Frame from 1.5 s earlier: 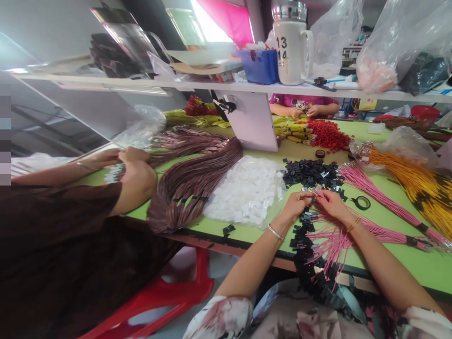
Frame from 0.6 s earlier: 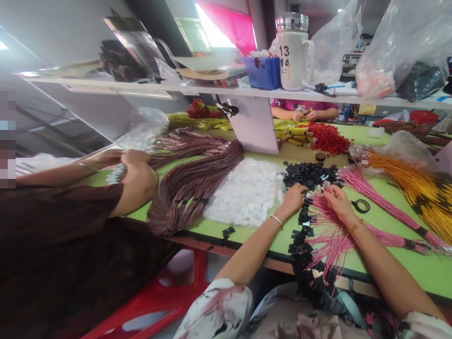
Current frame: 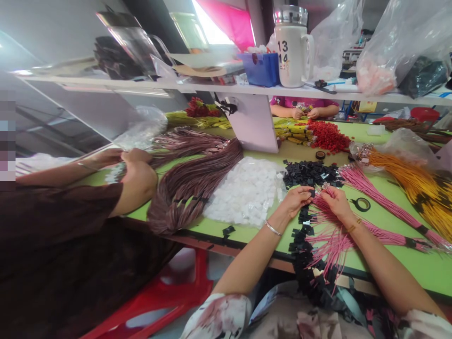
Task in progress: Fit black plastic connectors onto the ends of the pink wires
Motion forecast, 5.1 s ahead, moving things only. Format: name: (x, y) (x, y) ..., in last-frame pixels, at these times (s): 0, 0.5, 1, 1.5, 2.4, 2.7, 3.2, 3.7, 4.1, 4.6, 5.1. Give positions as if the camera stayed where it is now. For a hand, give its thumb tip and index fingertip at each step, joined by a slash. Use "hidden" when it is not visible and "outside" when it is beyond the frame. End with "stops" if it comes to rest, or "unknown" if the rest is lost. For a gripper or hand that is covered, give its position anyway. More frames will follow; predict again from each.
black plastic connector: hidden hidden hidden hidden (310, 189) (313, 196) (312, 197) (313, 200) (309, 217) hidden hidden
left hand: (211, 196)/(213, 192) (212, 198)/(214, 194) (213, 203)/(214, 200) (204, 216)/(207, 217) (209, 195)/(209, 188) (213, 198)/(213, 193) (214, 199)/(215, 195) (213, 203)/(217, 200) (210, 219)/(215, 219) (202, 185)/(202, 182) (212, 200)/(214, 192)
right hand: (220, 195)/(224, 200) (220, 197)/(225, 202) (217, 201)/(222, 207) (225, 191)/(227, 195) (219, 196)/(224, 200) (219, 197)/(223, 203) (218, 196)/(224, 204) (217, 199)/(224, 206) (238, 183)/(239, 185) (223, 192)/(226, 196) (219, 195)/(226, 199)

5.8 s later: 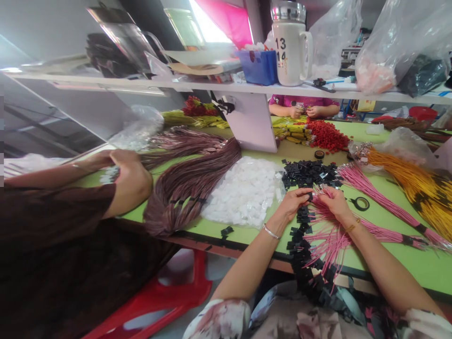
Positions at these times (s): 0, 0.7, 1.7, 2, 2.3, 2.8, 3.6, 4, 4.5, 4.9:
black plastic connector: hidden hidden hidden (304, 185) (312, 191) (313, 194) hidden hidden hidden hidden
black plastic connector: hidden hidden hidden hidden hidden hidden hidden hidden (303, 186) (314, 193)
left hand: (212, 199)/(212, 193) (212, 199)/(212, 196) (200, 188)/(203, 186) (206, 193)/(205, 186) (214, 199)/(211, 191) (212, 198)/(211, 193) (203, 208)/(203, 207) (206, 190)/(206, 189) (205, 189)/(205, 186) (215, 197)/(212, 190)

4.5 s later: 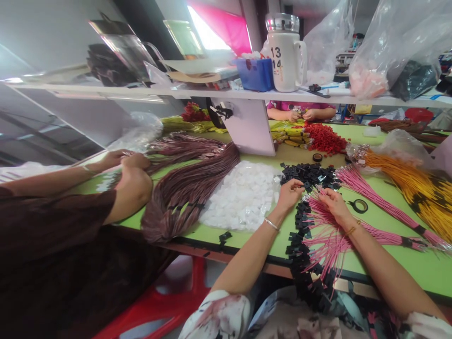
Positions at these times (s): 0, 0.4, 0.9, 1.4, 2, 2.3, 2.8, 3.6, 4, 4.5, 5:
black plastic connector: (301, 187) (311, 194) (311, 196) (312, 197) (310, 201) (311, 199) (313, 200) hidden hidden hidden hidden
black plastic connector: hidden hidden hidden hidden hidden hidden hidden hidden (303, 186) (309, 194) (310, 195)
left hand: (204, 192)/(204, 189) (213, 200)/(210, 193) (212, 203)/(210, 195) (212, 198)/(212, 198) (212, 200)/(211, 200) (211, 201)/(213, 196) (212, 203)/(215, 199) (192, 192)/(196, 191) (203, 191)/(206, 188) (212, 200)/(210, 195) (212, 201)/(210, 195)

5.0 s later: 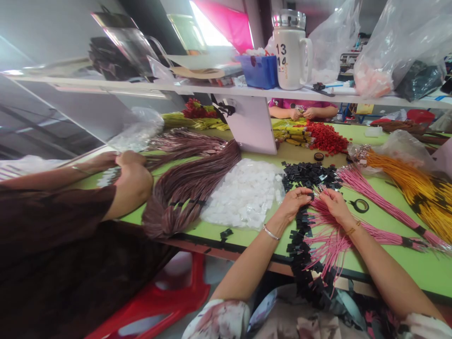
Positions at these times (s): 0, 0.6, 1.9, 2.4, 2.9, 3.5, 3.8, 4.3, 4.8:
black plastic connector: hidden hidden (302, 188) (315, 195) (315, 196) (313, 198) (315, 198) hidden hidden
left hand: (213, 200)/(211, 194) (213, 201)/(214, 195) (203, 192)/(204, 190) (215, 201)/(213, 194) (214, 200)/(213, 194) (214, 201)/(214, 195) (213, 203)/(216, 197) (200, 189)/(202, 185) (200, 186)/(201, 184)

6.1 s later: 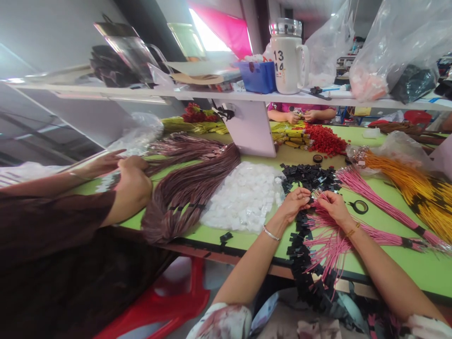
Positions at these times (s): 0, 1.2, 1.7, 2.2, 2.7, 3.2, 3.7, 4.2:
black plastic connector: hidden hidden (302, 192) (309, 195) (309, 197) hidden hidden hidden
black plastic connector: hidden hidden hidden hidden hidden hidden (302, 189) (311, 195)
left hand: (213, 201)/(211, 196) (198, 197)/(200, 194) (204, 197)/(206, 193) (211, 202)/(213, 194) (212, 203)/(214, 198) (201, 198)/(203, 194) (203, 196)/(204, 189) (213, 200)/(211, 194)

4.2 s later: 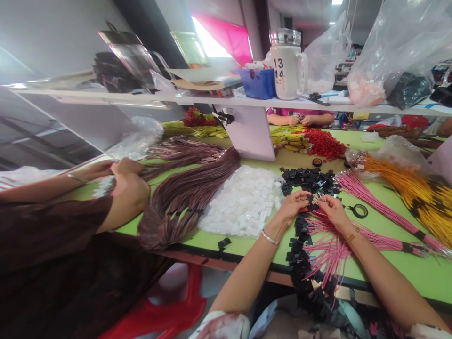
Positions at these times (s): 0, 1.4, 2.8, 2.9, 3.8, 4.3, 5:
black plastic connector: hidden hidden (304, 192) (308, 196) (312, 203) hidden hidden
left hand: (212, 204)/(211, 197) (213, 210)/(215, 206) (206, 195)/(207, 191) (210, 197)/(210, 193) (215, 207)/(215, 205) (204, 204)/(206, 203) (202, 200)/(206, 195)

